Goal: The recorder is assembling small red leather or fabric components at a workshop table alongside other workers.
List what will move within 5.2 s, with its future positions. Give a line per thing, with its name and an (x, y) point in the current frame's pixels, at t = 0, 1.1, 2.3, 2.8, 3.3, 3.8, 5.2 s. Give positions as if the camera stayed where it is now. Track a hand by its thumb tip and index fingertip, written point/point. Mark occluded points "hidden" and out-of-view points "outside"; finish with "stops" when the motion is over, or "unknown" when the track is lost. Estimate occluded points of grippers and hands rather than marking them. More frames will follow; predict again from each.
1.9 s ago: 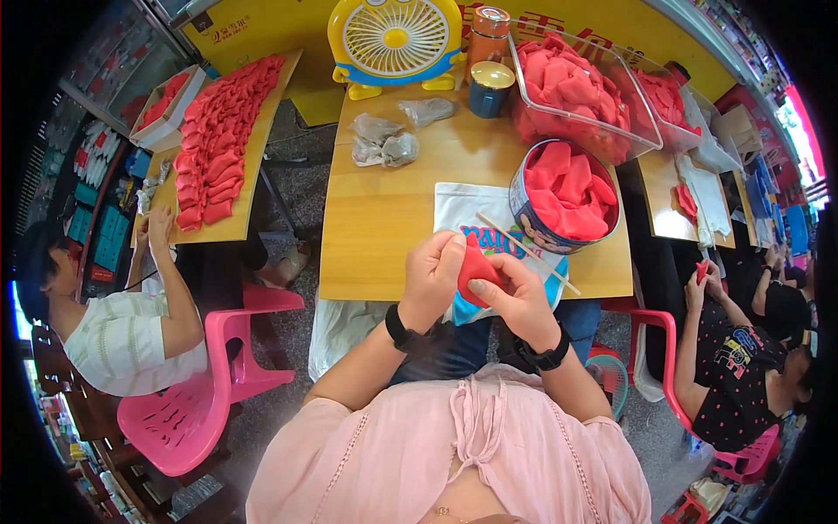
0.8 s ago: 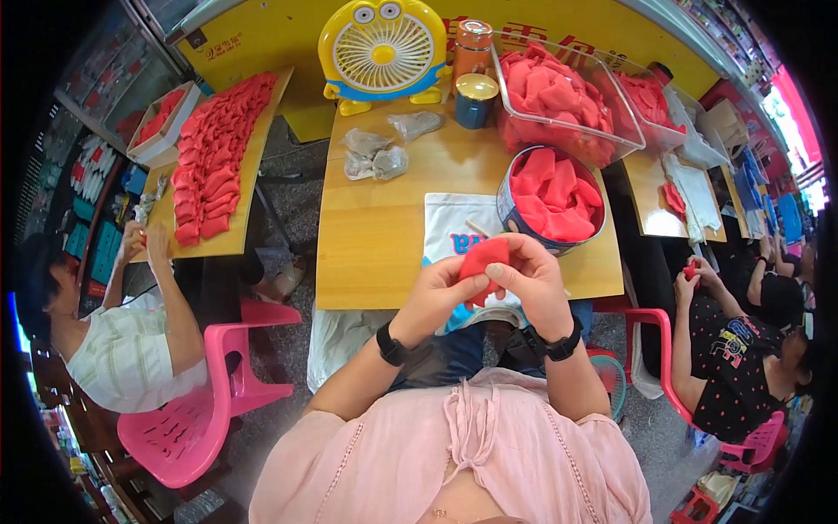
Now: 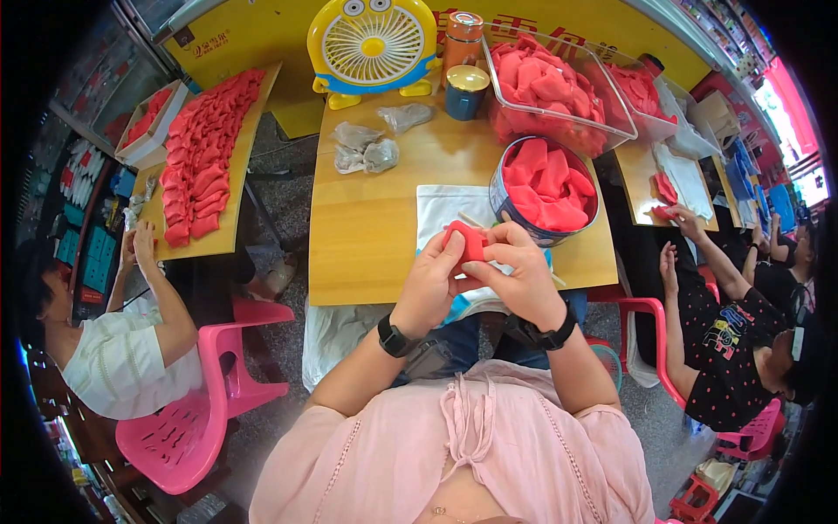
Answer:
stuffed red fabric pouch: (465, 244) (490, 231) (492, 235) (478, 244) (478, 248) (456, 247) hidden
left hand: (451, 231)/(474, 230) (486, 259)/(484, 248) (460, 240)/(466, 238) (459, 246)/(467, 235) (476, 256)/(477, 241) (458, 235)/(463, 224) (427, 130)/(421, 130)
right hand: (472, 269)/(479, 252) (498, 248)/(492, 244) (488, 259)/(487, 252) (498, 247)/(499, 231) (485, 252)/(486, 236) (476, 250)/(478, 244) (533, 221)/(537, 214)

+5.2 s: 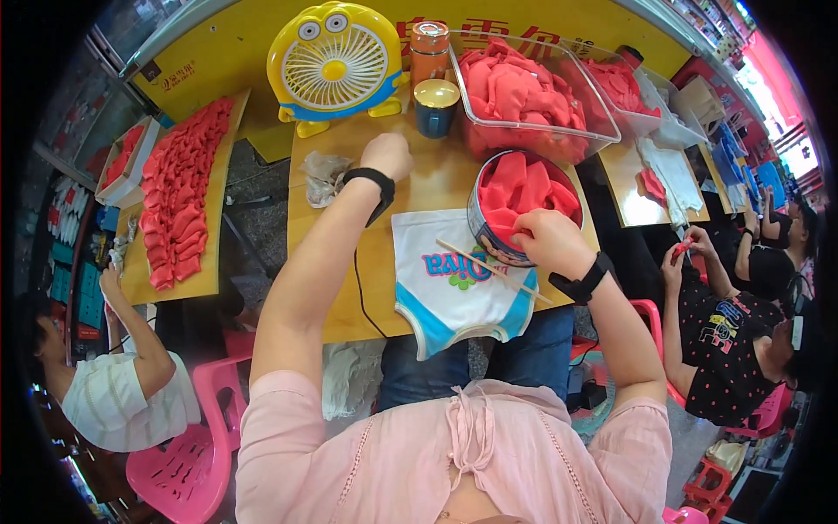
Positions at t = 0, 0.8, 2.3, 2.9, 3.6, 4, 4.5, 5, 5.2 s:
red fish-shaped fabric shell: (521, 233) (472, 283) (464, 236) (437, 255) (431, 265) (472, 270) (447, 276) (386, 261) (384, 263)
small translucent herb sachet: hidden (448, 260) (445, 307) (445, 307) (445, 307) (445, 307) hidden hidden hidden
left hand: (400, 151)/(394, 150) (453, 250)/(454, 230) (455, 239)/(461, 236) (422, 249)/(430, 245) (432, 272)/(429, 266) (424, 275)/(419, 238) (412, 259)/(403, 232) (361, 238)/(373, 242) (360, 241)/(371, 244)
right hand: (515, 239)/(520, 231) (462, 250)/(461, 250) (481, 237)/(476, 237) (443, 256)/(437, 265) (436, 275)/(429, 264) (473, 258)/(466, 256) (449, 263)/(438, 261) (417, 257)/(420, 225) (412, 257)/(418, 237)

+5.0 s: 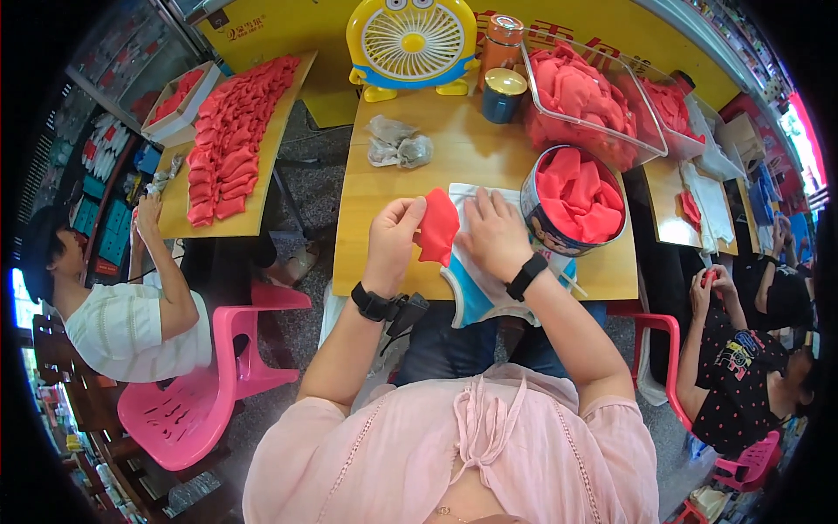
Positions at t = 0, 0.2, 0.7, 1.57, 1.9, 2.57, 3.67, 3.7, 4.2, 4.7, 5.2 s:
red fish-shaped fabric shell: (437, 227) (435, 228) (456, 252) (447, 232) (465, 223) (474, 224) (485, 238) (484, 238) (480, 230) (467, 229) (475, 234)
small translucent herb sachet: hidden hidden hidden (482, 250) (470, 266) (489, 261) (488, 263) (486, 263) (493, 261) (486, 262) (486, 270)
left hand: (417, 200)/(427, 206) (415, 203)/(425, 208) (461, 254)/(458, 244) (439, 225)/(439, 224) (455, 223)/(452, 220) (466, 238)/(466, 231) (461, 238)/(462, 232) (461, 237)/(462, 231) (468, 246)/(467, 240) (466, 246)/(464, 239) (481, 258)/(472, 246)
right hand: (465, 231)/(472, 200) (462, 227)/(470, 210) (463, 249)/(457, 251) (486, 259)/(494, 244) (467, 270)/(463, 254) (480, 244)/(476, 239) (474, 255)/(479, 248) (474, 256)/(479, 246) (479, 244)/(486, 245) (489, 248)/(488, 242) (498, 256)/(500, 237)

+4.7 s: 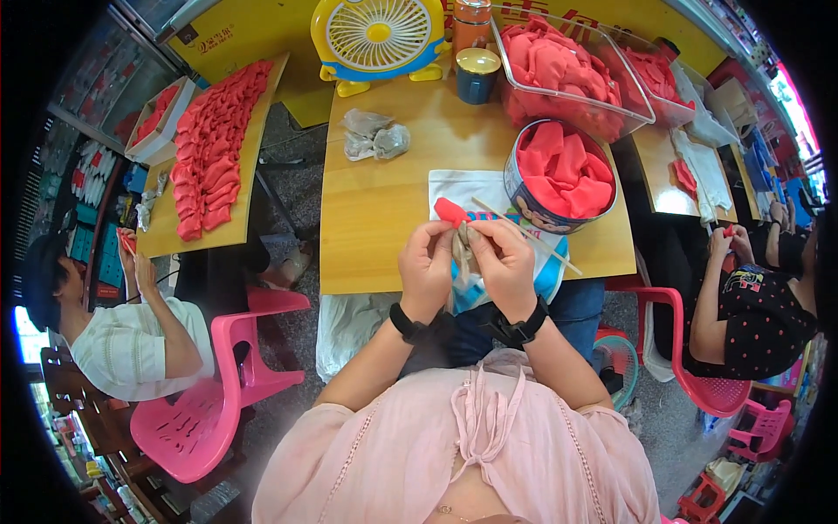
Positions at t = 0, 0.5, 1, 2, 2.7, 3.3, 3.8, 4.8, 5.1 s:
red fish-shaped fabric shell: (452, 215) (460, 219) (459, 225) (458, 223) (459, 229) (475, 230) (481, 230) (472, 229) (471, 235)
small translucent herb sachet: (462, 249) (461, 257) (454, 274) (441, 239) (434, 237) (464, 244) (478, 255) stops
left hand: (452, 232)/(450, 226) (468, 244)/(458, 232) (463, 246)/(455, 237) (455, 234)/(450, 231) (451, 237)/(447, 226) (456, 242)/(461, 230) (470, 238)/(465, 235) (471, 246)/(468, 243) (465, 244)/(459, 246)
right hand: (475, 233)/(473, 227) (485, 241)/(486, 220) (471, 236)/(468, 236) (468, 252)/(468, 246) (467, 255)/(466, 251) (478, 248)/(476, 250) (482, 256)/(490, 246) (479, 260)/(484, 238) (490, 257)/(483, 242)

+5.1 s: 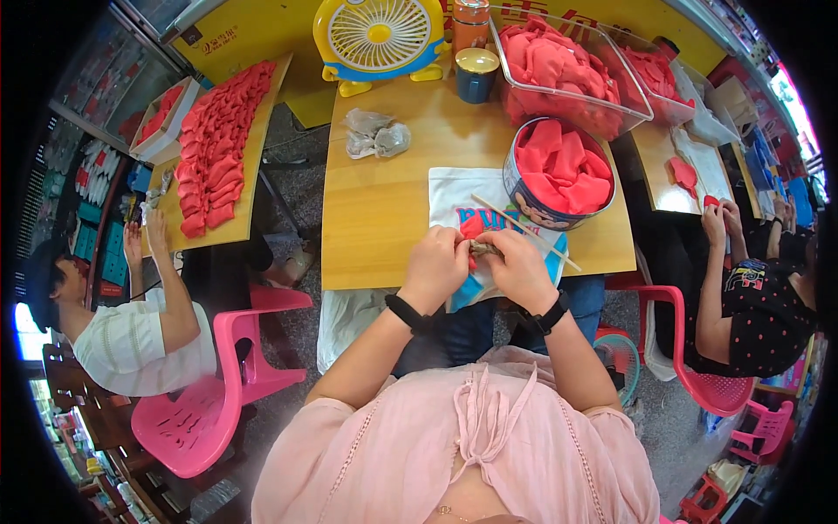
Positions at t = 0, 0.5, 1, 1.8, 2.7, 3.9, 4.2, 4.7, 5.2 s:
red fish-shaped fabric shell: (470, 232) (470, 227) (472, 240) (465, 243) (456, 252) (480, 209) (480, 219) (472, 225) (478, 245)
small translucent herb sachet: (482, 248) (482, 240) (489, 245) (485, 234) (469, 236) (490, 230) (502, 224) (487, 235) (494, 244)
left hand: (464, 240)/(459, 242) (468, 244)/(461, 242) (468, 247)/(470, 229) (460, 234)/(459, 227) (454, 229)/(454, 225) (464, 232)/(470, 232) (472, 242)/(477, 242) (464, 237)/(470, 223) (452, 231)/(463, 197)
right hand: (489, 253)/(482, 239) (484, 241)/(480, 226) (482, 232)/(479, 239) (480, 244)/(482, 227) (462, 244)/(466, 239) (487, 230)/(487, 219) (489, 226)/(493, 212) (487, 235)/(485, 225) (477, 246)/(479, 232)

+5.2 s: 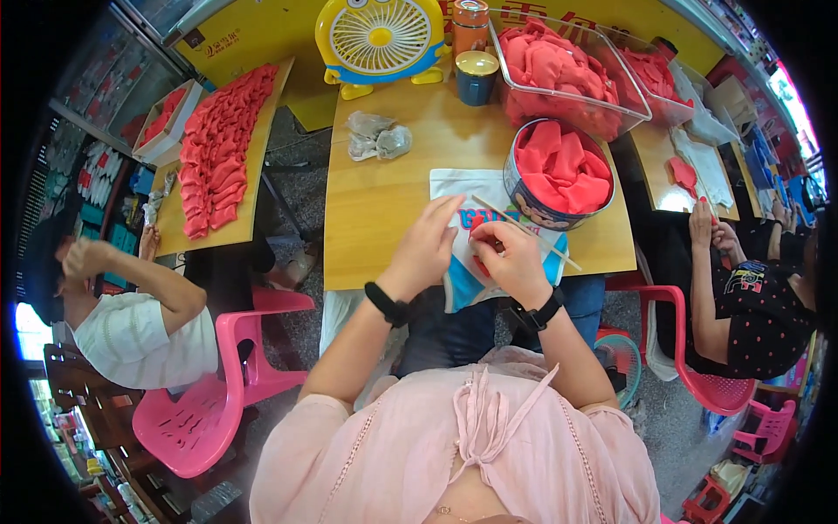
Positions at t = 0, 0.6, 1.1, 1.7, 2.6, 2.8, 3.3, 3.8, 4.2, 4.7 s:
red fish-shaped fabric shell: (479, 246) (478, 263) (476, 265) (474, 267) (477, 245) (478, 251) (474, 247) (466, 252) (463, 239) (444, 219)
small translucent herb sachet: (495, 245) (488, 251) (483, 250) (482, 253) (481, 240) (480, 240) (470, 252) (470, 255) (469, 246) (434, 222)
left hand: (453, 232)/(464, 198) (472, 251)/(474, 246) (470, 249)/(469, 246) (466, 255)/(463, 249) (459, 251)/(466, 246) (461, 258)/(467, 252) (459, 248)/(455, 244) (468, 247)/(462, 251) (467, 243)/(457, 235) (439, 223)/(434, 217)
right hand: (478, 246)/(480, 233) (487, 260)/(489, 245) (488, 257)/(487, 248) (482, 259)/(486, 249) (493, 252)/(494, 246) (487, 243)/(484, 232) (490, 261)/(480, 255) (485, 265)/(481, 255) (477, 238)/(483, 232) (486, 233)/(488, 228)

